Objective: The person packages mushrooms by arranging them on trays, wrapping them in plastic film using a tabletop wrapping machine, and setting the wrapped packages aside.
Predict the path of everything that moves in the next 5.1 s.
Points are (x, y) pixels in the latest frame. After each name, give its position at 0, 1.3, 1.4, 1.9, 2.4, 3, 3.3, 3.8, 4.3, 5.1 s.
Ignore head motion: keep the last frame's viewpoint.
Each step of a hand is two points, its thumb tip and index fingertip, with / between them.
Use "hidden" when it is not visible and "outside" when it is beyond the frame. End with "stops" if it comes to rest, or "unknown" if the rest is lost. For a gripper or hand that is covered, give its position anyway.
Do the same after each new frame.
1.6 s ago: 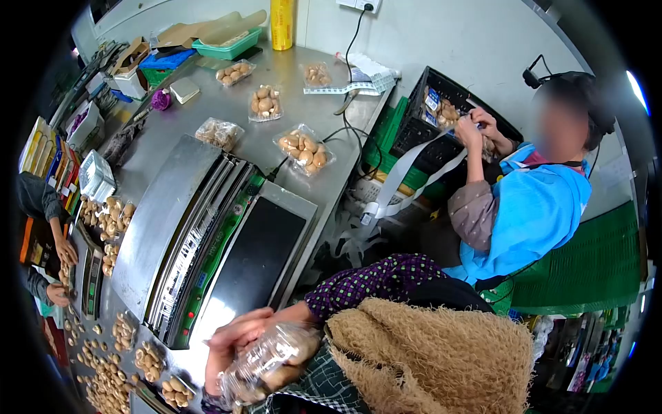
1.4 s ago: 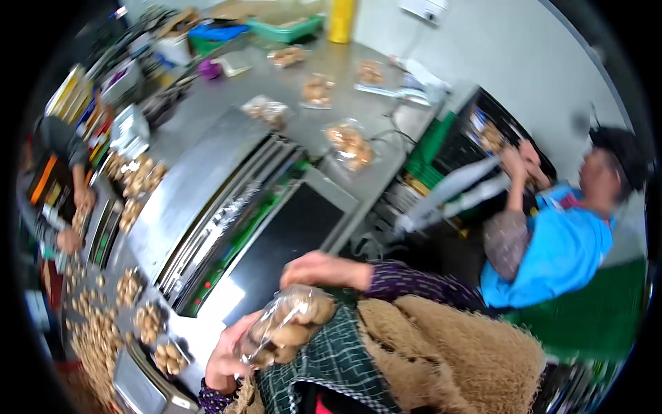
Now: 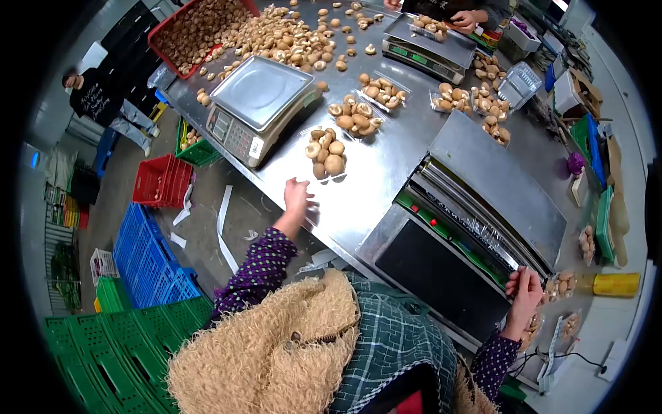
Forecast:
clear tray of mushrooms: (326, 154) (507, 185) (511, 183) (516, 187) (513, 187) (512, 187) (512, 187) (512, 187) (515, 206) (457, 266)
left hand: (309, 179)/(298, 176) (496, 151)/(506, 154) (503, 150)/(510, 152) (523, 178)/(529, 171) (527, 170)/(527, 169) (518, 154)/(509, 149) (448, 189)/(432, 188) (533, 116)/(529, 127) (512, 173)/(498, 180) (408, 213)/(406, 223)
right hand: (528, 270)/(520, 272) (529, 202)/(532, 195) (533, 200)/(534, 196) (540, 198)/(542, 186) (537, 206)/(542, 197) (553, 227)/(554, 221) (525, 260)/(525, 271) (588, 194)/(583, 190) (547, 208)/(544, 199) (495, 296)/(487, 297)

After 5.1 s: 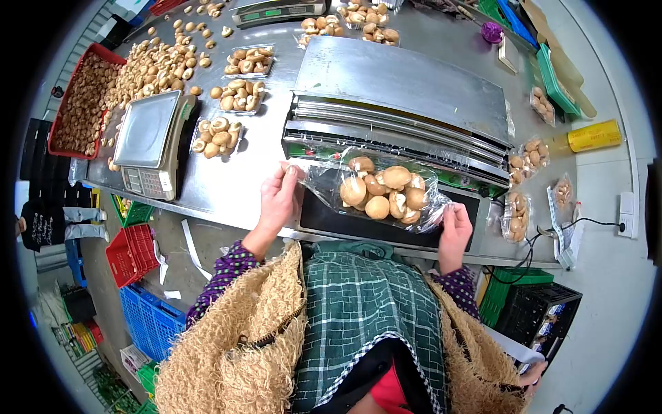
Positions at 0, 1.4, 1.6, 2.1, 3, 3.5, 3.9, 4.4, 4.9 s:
clear tray of mushrooms: (383, 193) (474, 214) (543, 202) (528, 202) stops
clear tray of mushrooms: (217, 138) (217, 138) (217, 138) (210, 139) (378, 85) (405, 81) (401, 85) (407, 86) (412, 87)
left hand: (293, 168)/(297, 178) (272, 161)/(286, 168) (225, 162)/(233, 168) (220, 155)/(224, 153) (345, 69)/(354, 72) (391, 72)/(392, 48) (384, 74)/(381, 53) (385, 91)/(375, 83) (378, 80)/(377, 73)
right hand: (448, 205)/(440, 209) (506, 230)/(494, 216) (540, 226)/(530, 211) (515, 215)/(502, 210) (386, 113)/(391, 83) (428, 105)/(417, 79) (423, 72)/(418, 58) (429, 70)/(427, 58) (432, 74)/(432, 66)

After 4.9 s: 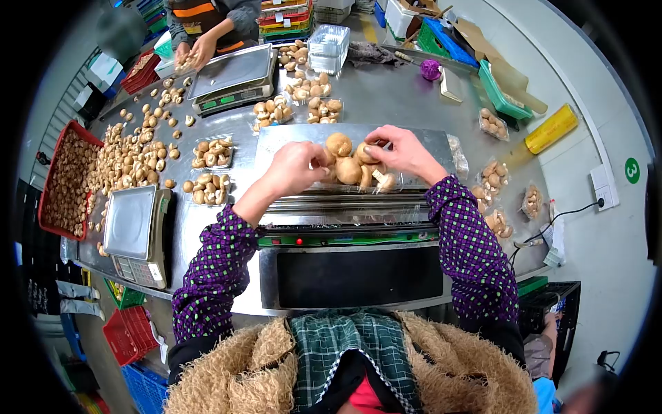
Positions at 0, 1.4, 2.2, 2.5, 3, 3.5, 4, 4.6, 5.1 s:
clear tray of mushrooms: (357, 164) (354, 164) (357, 163) (351, 166) (353, 161) (353, 160) (353, 160) (355, 179) (346, 280)
left hand: (322, 170)/(321, 163) (326, 171)/(324, 164) (349, 172)/(336, 137) (349, 169)/(336, 139) (343, 161)/(330, 132) (285, 210)/(266, 219) (260, 161)/(260, 188) (325, 147)/(325, 161) (293, 256)/(291, 257)
right hand: (370, 151)/(370, 142) (382, 179)/(386, 169) (385, 162)/(388, 158) (369, 163)/(371, 155) (377, 161)/(377, 146) (409, 209)/(419, 213) (464, 157)/(465, 171) (384, 140)/(380, 143) (404, 250)/(398, 255)

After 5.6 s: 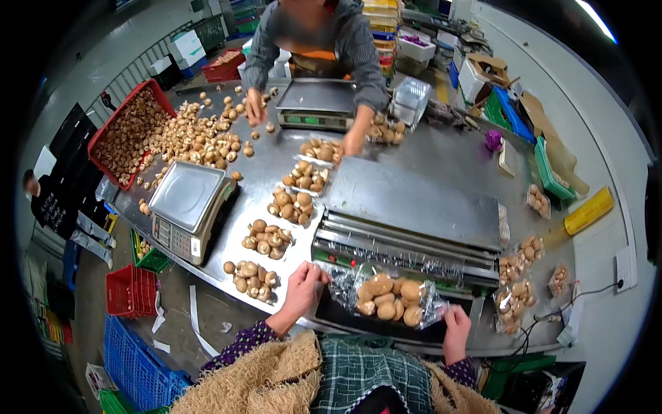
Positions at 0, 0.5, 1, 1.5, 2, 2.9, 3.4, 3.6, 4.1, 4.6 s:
clear tray of mushrooms: (390, 299) (392, 298) (381, 318) (388, 363) (391, 361) (516, 300) stops
clear tray of mushrooms: (253, 280) (253, 280) (253, 280) (253, 280) (253, 280) (253, 280) (275, 303) (269, 308) (306, 292) (420, 209)
left hand: (319, 268)/(322, 275) (328, 277)/(327, 281) (300, 286)/(300, 298) (404, 348)/(408, 344) (412, 354)/(423, 349) (226, 274)/(231, 274) (244, 288)/(248, 285) (240, 294)/(245, 291) (258, 266)/(265, 264) (375, 203)/(377, 203)
right hand: (447, 309)/(442, 314) (451, 304)/(443, 313) (453, 325)/(449, 336) (414, 342)/(394, 352) (447, 358)/(429, 356) (547, 298)/(540, 298) (512, 281)/(504, 279) (481, 273)/(473, 274) (379, 274)/(381, 268) (443, 209)/(451, 200)

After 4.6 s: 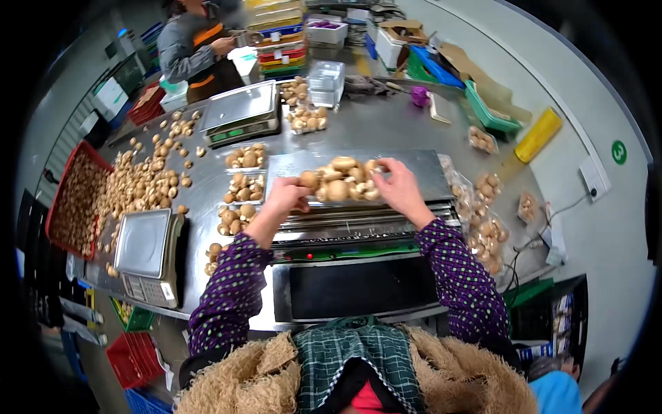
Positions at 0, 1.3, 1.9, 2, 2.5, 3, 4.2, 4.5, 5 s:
clear tray of mushrooms: (344, 181) (344, 178) (343, 178) (339, 179) (343, 179) (345, 180) (340, 154) (348, 180) (351, 225)
left hand: (305, 191)/(308, 190) (326, 193)/(321, 187) (322, 187)/(324, 185) (319, 190)/(320, 188) (322, 192)/(321, 185) (325, 184)/(323, 172) (267, 191)/(265, 211) (319, 148)/(319, 152) (323, 229)/(324, 222)
right hand: (372, 175)/(379, 164) (359, 166)/(356, 148) (364, 169)/(365, 164) (358, 176)/(358, 171) (361, 159)/(359, 152) (355, 166)/(354, 164) (445, 169)/(448, 187) (376, 147)/(374, 152) (380, 214)/(380, 208)

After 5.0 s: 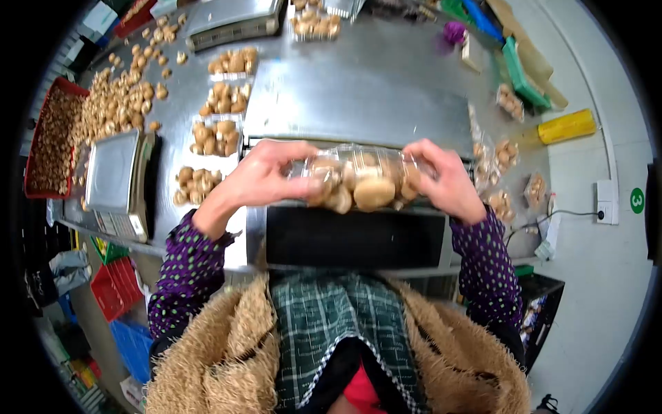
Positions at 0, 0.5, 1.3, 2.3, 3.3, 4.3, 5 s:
clear tray of mushrooms: (359, 180) (345, 228) (326, 283) (497, 205) (507, 176) stops
clear tray of mushrooms: (197, 186) (197, 186) (197, 186) (197, 186) (188, 147) (344, 112) (359, 115)
left hand: (320, 183)/(322, 169) (262, 215)/(261, 218) (296, 276)/(293, 280) (219, 203)/(227, 198) (154, 176)/(158, 170) (326, 112)/(326, 90) (327, 112)/(319, 91)
right hand: (401, 175)/(400, 163) (418, 235)/(411, 236) (383, 284)/(383, 287) (513, 228)/(498, 211) (401, 160)/(399, 145) (373, 131)/(366, 112) (405, 95)/(405, 89)

